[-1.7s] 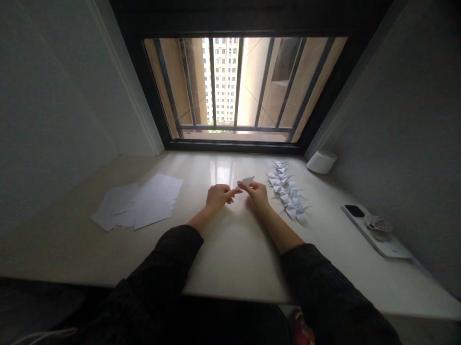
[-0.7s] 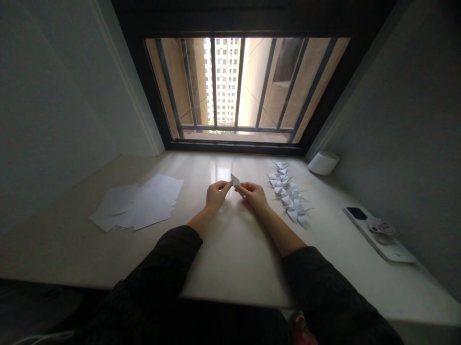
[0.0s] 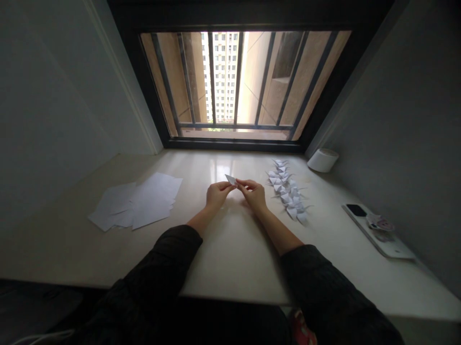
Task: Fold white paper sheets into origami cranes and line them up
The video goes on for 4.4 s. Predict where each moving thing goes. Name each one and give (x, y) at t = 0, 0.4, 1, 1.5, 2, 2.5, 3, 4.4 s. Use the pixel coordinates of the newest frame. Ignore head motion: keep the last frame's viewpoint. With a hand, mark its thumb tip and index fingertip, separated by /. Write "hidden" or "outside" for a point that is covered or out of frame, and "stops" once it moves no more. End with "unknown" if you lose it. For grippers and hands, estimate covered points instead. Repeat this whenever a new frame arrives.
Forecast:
left hand: (236, 186)/(236, 184) (236, 185)/(236, 184) (235, 183)/(234, 185) (235, 183)/(234, 181) (234, 183)/(230, 175) (231, 181)/(232, 183) (233, 184)/(233, 187) (229, 179)/(230, 184)

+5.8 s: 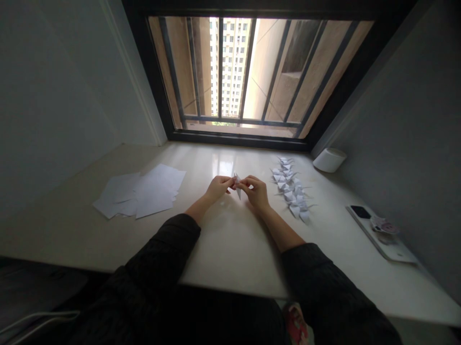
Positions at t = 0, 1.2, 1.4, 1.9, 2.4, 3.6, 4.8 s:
white origami paper crane: (237, 184) (238, 179) (238, 179) (239, 180) (238, 180) (238, 175) (236, 182)
right hand: (236, 184)/(237, 187) (240, 180)/(239, 177) (240, 179)/(241, 178) (241, 179)/(241, 179) (239, 180)/(239, 177) (243, 179)/(241, 176) (235, 187)/(234, 183)

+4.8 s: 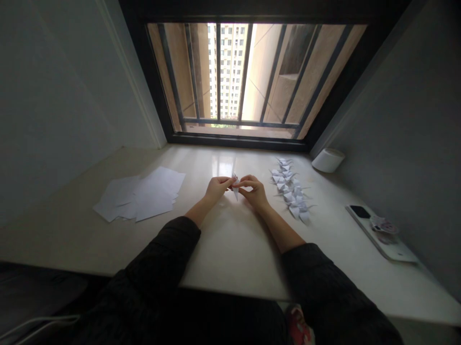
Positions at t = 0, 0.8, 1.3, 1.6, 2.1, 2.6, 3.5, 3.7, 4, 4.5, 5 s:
white origami paper crane: (236, 183) (234, 179) (235, 178) (237, 177) (235, 178) (236, 179) (239, 179) (237, 178) (237, 176) (244, 178) (239, 178)
left hand: (237, 178)/(237, 184) (234, 175)/(235, 182) (235, 176)/(237, 177) (236, 176)/(238, 181) (236, 177)/(237, 181) (235, 176)/(235, 175) stops
right hand: (235, 188)/(234, 185) (238, 186)/(233, 183) (238, 183)/(239, 183) (239, 182)/(240, 183) (238, 184)/(239, 183) (236, 185)/(238, 176) (246, 178)/(242, 180) (244, 180)/(240, 177) (241, 182)/(239, 178) stops

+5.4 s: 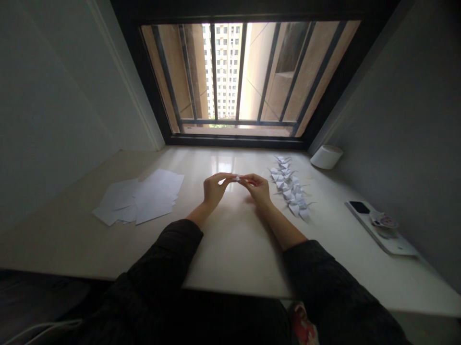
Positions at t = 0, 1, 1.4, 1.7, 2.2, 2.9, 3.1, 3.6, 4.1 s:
white origami paper crane: (238, 178) (237, 179) (236, 183) (238, 189) (238, 183) stops
left hand: (235, 179)/(237, 175) (236, 177)/(232, 171) (242, 185)/(239, 183) (243, 190)/(240, 192) (242, 186)/(240, 188) (240, 187)/(240, 189) (242, 188)/(240, 190) (242, 185)/(240, 188) (241, 184)/(239, 187)
right hand: (240, 180)/(240, 179) (240, 179)/(241, 175) (241, 179)/(246, 168) (239, 182)/(240, 175) (242, 177)/(241, 176) (243, 176)/(241, 177) (243, 176)/(241, 178) (247, 174)/(245, 177) (242, 177)/(240, 178)

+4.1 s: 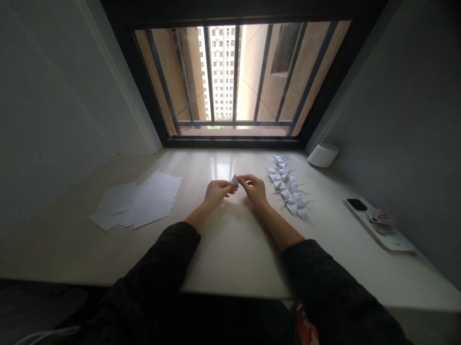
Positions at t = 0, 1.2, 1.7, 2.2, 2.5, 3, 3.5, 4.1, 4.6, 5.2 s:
left hand: (238, 185)/(237, 188) (234, 179)/(233, 182) (233, 179)/(234, 182) (237, 181)/(236, 183) (236, 182)/(236, 184) (238, 184)/(238, 187) (239, 188)/(236, 189) (230, 177)/(231, 177) stops
right hand: (239, 178)/(237, 179) (237, 179)/(237, 182) (238, 179)/(237, 181) (239, 178)/(238, 181) (238, 179)/(237, 180) (242, 177)/(240, 179) (235, 183)/(235, 184) (232, 186)/(232, 185) (232, 187)/(234, 190) (231, 186)/(233, 189)

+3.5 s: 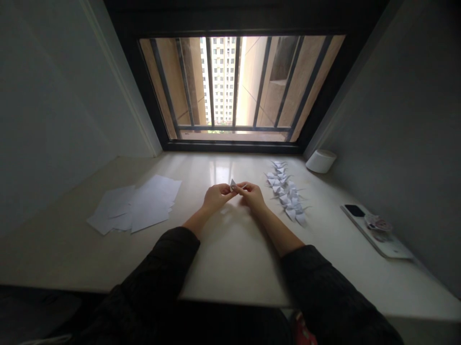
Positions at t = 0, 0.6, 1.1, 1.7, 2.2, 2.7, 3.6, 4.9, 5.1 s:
left hand: (239, 193)/(235, 194) (230, 182)/(231, 182) (228, 181)/(229, 183) (228, 180)/(229, 182) (228, 180)/(229, 182) (229, 181)/(230, 179) (228, 182)/(229, 180) (232, 182)/(232, 183) (237, 187)/(234, 186)

